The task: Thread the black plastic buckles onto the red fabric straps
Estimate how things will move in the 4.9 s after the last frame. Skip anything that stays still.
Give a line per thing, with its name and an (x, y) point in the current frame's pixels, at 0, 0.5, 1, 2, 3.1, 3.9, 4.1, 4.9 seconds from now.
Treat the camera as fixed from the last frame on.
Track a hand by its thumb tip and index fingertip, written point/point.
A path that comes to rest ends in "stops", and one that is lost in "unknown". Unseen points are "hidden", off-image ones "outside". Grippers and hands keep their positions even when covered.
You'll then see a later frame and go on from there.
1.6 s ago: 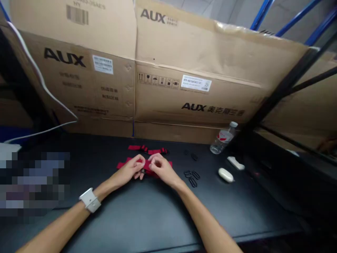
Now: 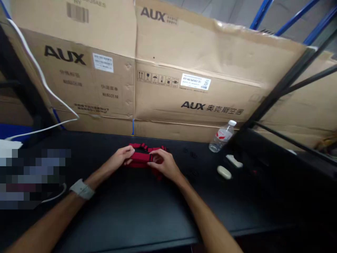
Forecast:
red fabric strap: (141, 157) (151, 163) (155, 165) (147, 168) (149, 163) (147, 167) (145, 168) (147, 159)
black plastic slider buckle: (145, 164) (145, 167) (146, 169) (147, 168) (147, 163) (146, 165) (145, 166) (146, 155)
left hand: (137, 150)/(132, 156) (148, 163)/(151, 161) (148, 167)/(147, 170) (147, 169)/(147, 173) (147, 164)/(145, 170) (148, 165)/(142, 170) (148, 171)/(144, 172) (144, 156)/(145, 154)
right hand: (149, 164)/(149, 155) (148, 171)/(149, 162) (165, 168)/(164, 164) (148, 169)/(152, 166) (154, 158)/(154, 159) (147, 167)/(149, 167) (148, 170)/(148, 168) (147, 167)/(145, 156)

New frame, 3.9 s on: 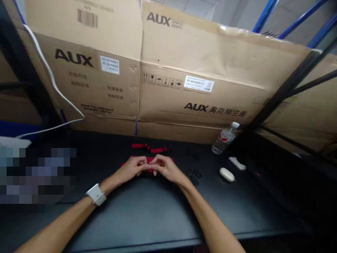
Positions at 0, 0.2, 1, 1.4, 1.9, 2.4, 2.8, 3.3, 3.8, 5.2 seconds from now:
red fabric strap: (150, 167) (149, 168) (153, 160) (153, 165) (150, 148) (144, 149) (140, 152) (139, 159) (139, 163) (139, 163)
black plastic slider buckle: (149, 166) (149, 166) (150, 156) (149, 161) (153, 154) (149, 154) (145, 152) (146, 157) stops
black plastic loop buckle: (190, 172) (190, 172) (190, 172) (190, 172) (190, 172) (190, 172) (190, 172) (190, 172) (189, 171) (169, 154)
left hand: (152, 165)/(145, 170) (151, 171)/(148, 172) (148, 156)/(148, 154) (149, 158)/(150, 159) (145, 160)/(142, 163) (139, 152)/(139, 153) (135, 149)/(137, 150) (136, 154)/(138, 150) (131, 150)/(134, 152) (131, 155)/(135, 154)
right hand: (151, 167)/(152, 167) (151, 170)/(151, 169) (150, 167)/(149, 156) (149, 166)/(147, 155) (150, 167)/(150, 159) (152, 162)/(149, 154) (146, 156)/(146, 149) (151, 158)/(151, 155) (191, 172)/(191, 168) (167, 156)/(169, 152)

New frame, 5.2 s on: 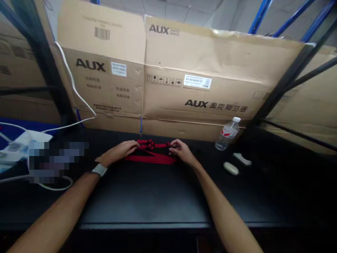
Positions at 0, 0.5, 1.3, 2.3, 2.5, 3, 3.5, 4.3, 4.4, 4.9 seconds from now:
red fabric strap: (147, 152) (145, 144) (155, 153) (159, 163) (160, 164) (161, 165) (164, 166) (156, 158) (155, 161) (152, 160)
black plastic loop buckle: (172, 146) (158, 152) (159, 151) (172, 164) (172, 165) (173, 166) (178, 167) hidden hidden hidden
black plastic slider buckle: (191, 147) (191, 147) (191, 147) hidden hidden (191, 146) (184, 148) (155, 155) (154, 155) (153, 151)
left hand: (136, 149)/(140, 148) (137, 139)/(139, 137) (155, 151)/(156, 156) (152, 159)/(155, 157) (152, 163)/(155, 161) (153, 165)/(157, 162) (154, 161)/(160, 160) (156, 160)/(157, 161) (156, 158)/(157, 159) (155, 152)/(152, 157)
right hand: (170, 149)/(172, 146) (160, 153)/(159, 152) (160, 149)/(158, 144) (184, 159)/(182, 160) (179, 158)/(176, 157) (190, 150)/(189, 146) (184, 150)/(183, 148) (153, 166)/(155, 156) (154, 169)/(156, 158) (158, 169)/(158, 162)

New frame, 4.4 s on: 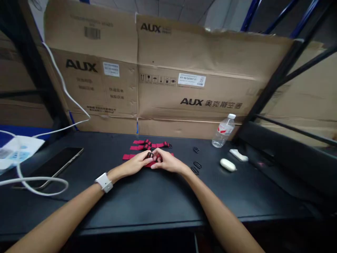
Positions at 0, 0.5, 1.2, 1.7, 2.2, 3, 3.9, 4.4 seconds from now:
red fabric strap: (152, 162) (149, 161) (150, 153) (149, 154) (151, 154) (153, 155) (157, 157) (160, 158)
black plastic slider buckle: (151, 155) (149, 151) (146, 150) (147, 154) (150, 155) hidden hidden hidden
left hand: (153, 159)/(154, 160) (151, 152)/(149, 157) (148, 146)/(146, 155) (152, 153)/(148, 161) (153, 155)/(150, 156) (151, 151)/(147, 154) (153, 156)/(154, 156) (153, 157)/(156, 159)
right hand: (152, 169)/(153, 159) (155, 170)/(156, 162) (153, 152)/(155, 154) (153, 151)/(151, 151) (152, 153)/(154, 151) (149, 160)/(149, 152) (162, 152)/(164, 150) (165, 153)/(165, 149)

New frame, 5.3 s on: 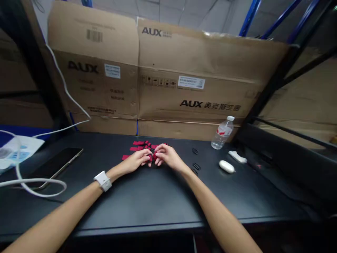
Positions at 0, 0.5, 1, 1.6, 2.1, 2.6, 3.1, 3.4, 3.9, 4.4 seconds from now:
right hand: (155, 154)/(156, 152) (154, 159)/(154, 155) (156, 157)/(154, 160) (155, 155)/(152, 155) (156, 158)/(152, 161) (159, 158)/(152, 160) (153, 155)/(155, 157) (158, 148)/(159, 148) (153, 154)/(155, 153) (152, 157)/(151, 158)

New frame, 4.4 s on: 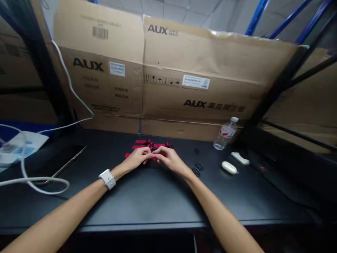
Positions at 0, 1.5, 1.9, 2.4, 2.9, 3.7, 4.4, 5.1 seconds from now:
red fabric strap: (154, 156) (157, 153) (152, 149) (162, 147) (162, 150) (162, 150) hidden hidden
red fabric strap: (128, 155) (128, 155) (128, 155) (128, 155) (128, 155) (150, 155) (131, 154) (141, 174)
black plastic slider buckle: (153, 153) (154, 151) (158, 150) (167, 146) (169, 149) (169, 149) hidden hidden
black plastic loop buckle: (199, 167) (199, 167) (199, 167) hidden hidden (175, 150) (160, 151) (157, 151)
left hand: (155, 155)/(151, 159) (154, 151)/(150, 155) (150, 147)/(147, 150) (158, 146)/(161, 146) (156, 148)/(155, 148) (137, 152)/(139, 153) (140, 138)/(142, 136) (156, 155)/(155, 158)
right hand: (155, 155)/(154, 157) (154, 159)/(152, 150) (159, 154)/(157, 147) (170, 151)/(169, 147) (180, 150)/(180, 148) (174, 151)/(176, 152) (160, 150)/(160, 150) (158, 153)/(157, 150)

